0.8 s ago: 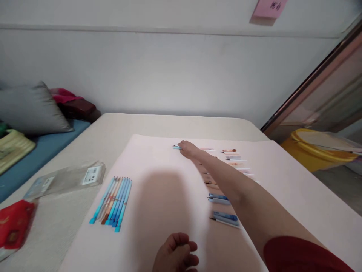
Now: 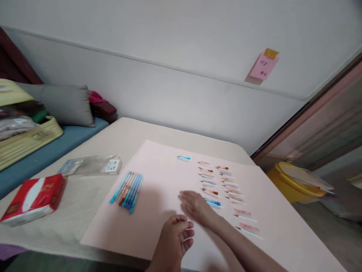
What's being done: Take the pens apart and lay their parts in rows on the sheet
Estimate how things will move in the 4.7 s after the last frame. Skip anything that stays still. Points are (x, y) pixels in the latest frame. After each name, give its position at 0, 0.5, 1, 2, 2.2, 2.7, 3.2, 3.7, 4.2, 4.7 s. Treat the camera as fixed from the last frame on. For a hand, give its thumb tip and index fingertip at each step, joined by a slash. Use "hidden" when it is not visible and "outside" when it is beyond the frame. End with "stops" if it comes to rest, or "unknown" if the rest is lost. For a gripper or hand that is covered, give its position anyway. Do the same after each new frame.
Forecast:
turquoise and white pen: (137, 194) (137, 194) (137, 194) (156, 198) (179, 211) (196, 227) (193, 239) stops
left hand: (190, 221)/(185, 218) (190, 232)/(187, 228) (178, 216)/(177, 216) (161, 207)/(157, 214) (185, 223)/(180, 228) (201, 241)/(197, 246) (191, 223)/(191, 217) (194, 228)/(191, 225) stops
right hand: (186, 203)/(180, 200) (194, 264)/(189, 262) (195, 264)/(189, 258) (197, 260)/(191, 257) (199, 240)/(192, 242) (199, 233)/(198, 237) (199, 242)/(194, 248) (199, 246)/(199, 258) (199, 246)/(198, 258) (200, 248)/(201, 260)

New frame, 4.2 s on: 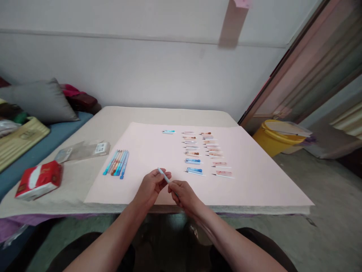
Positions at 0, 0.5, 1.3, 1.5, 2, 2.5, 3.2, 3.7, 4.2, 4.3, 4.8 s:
turquoise and white pen: (169, 181) (170, 182) (168, 181) (167, 180) (170, 180) (170, 178) (172, 181) (170, 184) (174, 188) (175, 190) (172, 185)
left hand: (165, 174)/(165, 171) (166, 174)/(165, 172) (162, 170)/(160, 173) (157, 169)/(156, 171) (162, 172)/(161, 174) (156, 170)/(155, 171) (169, 177)/(168, 178) (167, 179)/(167, 181) (172, 184)/(173, 186) (174, 186)/(176, 188) (176, 187)/(177, 188)
right hand: (170, 185)/(170, 191) (171, 185)/(171, 192) (172, 186)/(172, 193) (172, 187)/(171, 194) (176, 179)/(178, 184) (184, 181)/(183, 179) (179, 184)/(177, 182) (176, 187)/(173, 185) (179, 181)/(176, 182) (177, 183)/(175, 183) (176, 193)/(170, 193)

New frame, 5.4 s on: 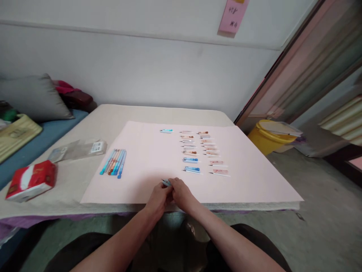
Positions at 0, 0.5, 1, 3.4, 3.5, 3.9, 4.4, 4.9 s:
turquoise and white pen: (167, 183) (164, 158) (162, 138) (165, 137) stops
blue and pale blue pen: (123, 164) (123, 164) (123, 164) (138, 173) (153, 188) (166, 179) (169, 184) (165, 183)
left hand: (176, 185)/(174, 185) (163, 176)/(159, 174) (161, 169)/(157, 170) (145, 168)/(144, 167) (147, 169)/(146, 168) (152, 171)/(151, 170) (160, 172)/(161, 170) (160, 172)/(159, 175)
right hand: (174, 189)/(167, 185) (171, 160)/(166, 158) (165, 139)/(163, 138) (139, 180)/(140, 174) (143, 181)/(144, 176) (172, 182)/(171, 179) (171, 181)/(166, 189) (167, 188)/(166, 194)

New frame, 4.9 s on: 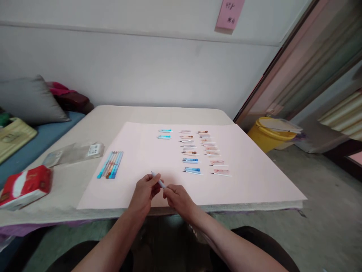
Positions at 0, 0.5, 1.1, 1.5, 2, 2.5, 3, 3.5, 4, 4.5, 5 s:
blue and pale blue pen: (164, 187) (165, 186) (167, 185) (167, 185) (165, 184) (164, 180) (168, 180) (172, 182) (169, 186) (174, 193) (170, 189)
left hand: (159, 175)/(158, 178) (161, 176)/(159, 177) (160, 175)/(160, 172) (160, 175)/(159, 174) (155, 172)/(153, 174) (151, 172)/(149, 173) (150, 174)/(149, 174) (164, 179)/(163, 178) (164, 181)/(161, 182) (173, 190)/(173, 188) (172, 188)/(170, 188)
right hand: (166, 191)/(166, 198) (167, 190)/(167, 198) (169, 188)/(168, 196) (169, 189)/(168, 196) (169, 189)/(168, 196) (177, 179)/(174, 185) (183, 181)/(183, 180) (182, 181)/(180, 179) (174, 188)/(172, 187) (172, 186)/(170, 188) (173, 197)/(167, 193)

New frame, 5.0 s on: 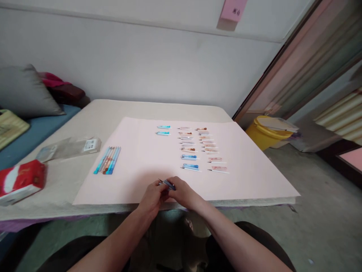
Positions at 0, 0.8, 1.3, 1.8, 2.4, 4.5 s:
blue and pale blue pen: (169, 185) (163, 174) (160, 144) (158, 139) (158, 140) (161, 140)
blue and pale blue pen: (115, 161) (115, 161) (115, 161) (115, 161) (115, 161) (152, 177)
left hand: (170, 185)/(168, 184) (164, 180)/(163, 174) (159, 172)/(157, 170) (159, 170)/(157, 169) (159, 170)/(157, 169) (149, 170)/(149, 167)
right hand: (171, 193)/(166, 189) (165, 178)/(160, 175) (163, 145)/(160, 144) (161, 141)/(159, 138) (161, 141)/(159, 139) (152, 178)/(154, 176)

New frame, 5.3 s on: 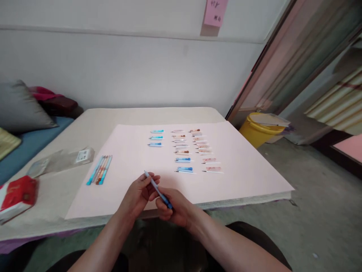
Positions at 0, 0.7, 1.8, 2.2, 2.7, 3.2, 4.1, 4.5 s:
blue and pale blue pen: (158, 190) (153, 187) (157, 188) (155, 189) (149, 180) (159, 185) (161, 186) (159, 190)
left hand: (151, 177)/(152, 175) (150, 178)/(151, 173) (148, 177)/(148, 175) (144, 175)/(144, 177) (136, 173)/(135, 174) (148, 178)/(147, 180) (154, 181)/(153, 181) (153, 182)/(150, 183)
right hand: (160, 186)/(154, 198) (159, 191)/(158, 201) (160, 190)/(163, 199) (159, 190)/(164, 200) (165, 184)/(167, 193) (167, 189)/(165, 188) (169, 184)/(167, 184) (165, 187)/(164, 191)

